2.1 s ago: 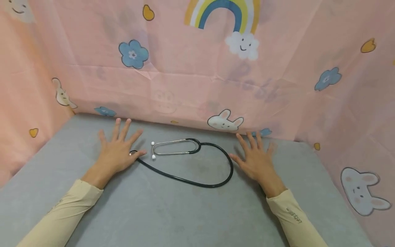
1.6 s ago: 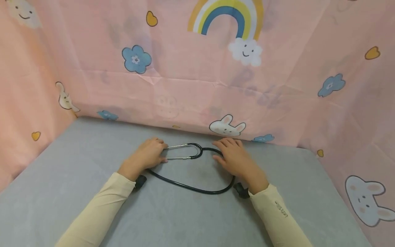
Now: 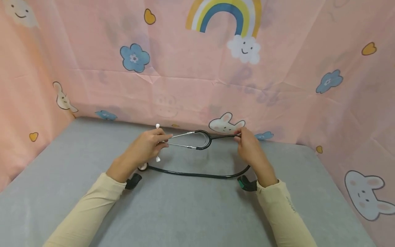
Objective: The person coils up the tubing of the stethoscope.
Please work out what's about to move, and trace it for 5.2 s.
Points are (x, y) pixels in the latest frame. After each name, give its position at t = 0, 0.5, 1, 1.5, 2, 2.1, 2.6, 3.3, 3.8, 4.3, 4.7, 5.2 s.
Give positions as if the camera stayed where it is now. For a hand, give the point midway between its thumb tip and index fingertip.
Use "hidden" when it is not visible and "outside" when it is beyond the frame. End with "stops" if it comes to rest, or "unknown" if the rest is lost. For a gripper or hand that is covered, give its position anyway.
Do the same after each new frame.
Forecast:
black stethoscope: (197, 148) (198, 154) (204, 169) (212, 173) (211, 158) (208, 150) (194, 140) (193, 147) (190, 144) (196, 152) (203, 167) (204, 163)
left hand: (176, 141) (178, 142) (192, 157) (201, 165) (201, 157) (199, 152) (189, 138) (191, 143) (186, 140) (194, 149) (202, 162) (203, 157)
right hand: (240, 135) (237, 127) (222, 138) (213, 144) (202, 148) (200, 149) (191, 148) (190, 155) (201, 145) (212, 140) (213, 142) (214, 136)

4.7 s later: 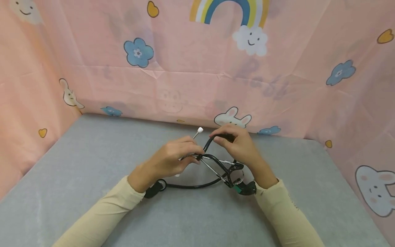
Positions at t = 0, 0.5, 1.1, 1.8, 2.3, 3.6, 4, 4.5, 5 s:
black stethoscope: (209, 163) (210, 159) (211, 153) (190, 131) (192, 136) (197, 144) (202, 156) (206, 154) (206, 160)
left hand: (207, 158) (209, 153) (207, 148) (188, 127) (191, 132) (198, 145) (202, 157) (207, 155) (207, 161)
right hand: (218, 138) (220, 132) (218, 136) (195, 153) (197, 153) (204, 145) (208, 144) (211, 141) (215, 142)

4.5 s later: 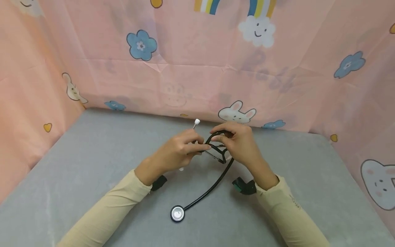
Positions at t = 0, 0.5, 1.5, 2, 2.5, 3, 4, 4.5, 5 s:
black stethoscope: (210, 149) (211, 155) (214, 157) (216, 156) (215, 155) (204, 131) (198, 125) (196, 126) (193, 124)
left hand: (212, 150) (212, 156) (218, 157) (213, 157) (215, 154) (201, 130) (195, 123) (194, 123) (192, 124)
right hand: (216, 136) (220, 137) (219, 130) (223, 133) (220, 133) (221, 129) (200, 145) (198, 148) (203, 145)

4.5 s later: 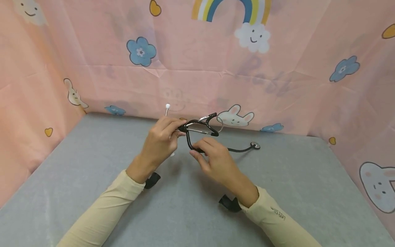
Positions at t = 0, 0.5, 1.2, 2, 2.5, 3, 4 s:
black stethoscope: (194, 129) (191, 127) (192, 132) (208, 151) (211, 165) (209, 162) (203, 149)
left hand: (192, 126) (190, 127) (191, 130) (206, 154) (209, 166) (211, 163) (203, 150)
right hand: (196, 151) (201, 148) (199, 153) (214, 141) (215, 150) (212, 148) (215, 142)

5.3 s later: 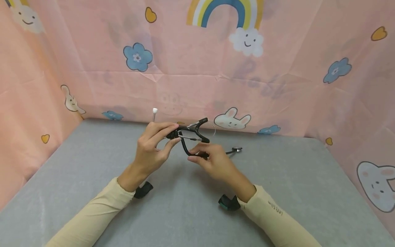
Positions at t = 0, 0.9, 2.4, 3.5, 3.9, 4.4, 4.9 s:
black stethoscope: (185, 133) (186, 137) (202, 158) (201, 151) (193, 141) (186, 135) (182, 130)
left hand: (185, 132) (188, 137) (207, 160) (200, 151) (193, 141) (187, 134) (183, 131)
right hand: (193, 157) (194, 157) (207, 146) (215, 136) (208, 147) (196, 151) (197, 149)

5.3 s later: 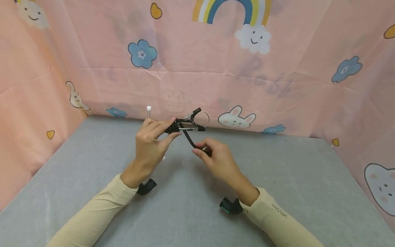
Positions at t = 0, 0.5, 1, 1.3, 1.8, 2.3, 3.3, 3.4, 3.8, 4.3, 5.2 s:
black stethoscope: (182, 126) (186, 131) (193, 141) (198, 148) (204, 155) (207, 159) (189, 134) (185, 130) (183, 130) (188, 137) (199, 152)
left hand: (184, 126) (188, 130) (198, 139) (202, 144) (204, 154) (209, 160) (192, 134) (189, 130) (185, 127) (194, 135) (204, 153)
right hand: (199, 149) (196, 156) (202, 152) (208, 146) (211, 145) (215, 146) (211, 142) (207, 146) (196, 155) (197, 156) (212, 143)

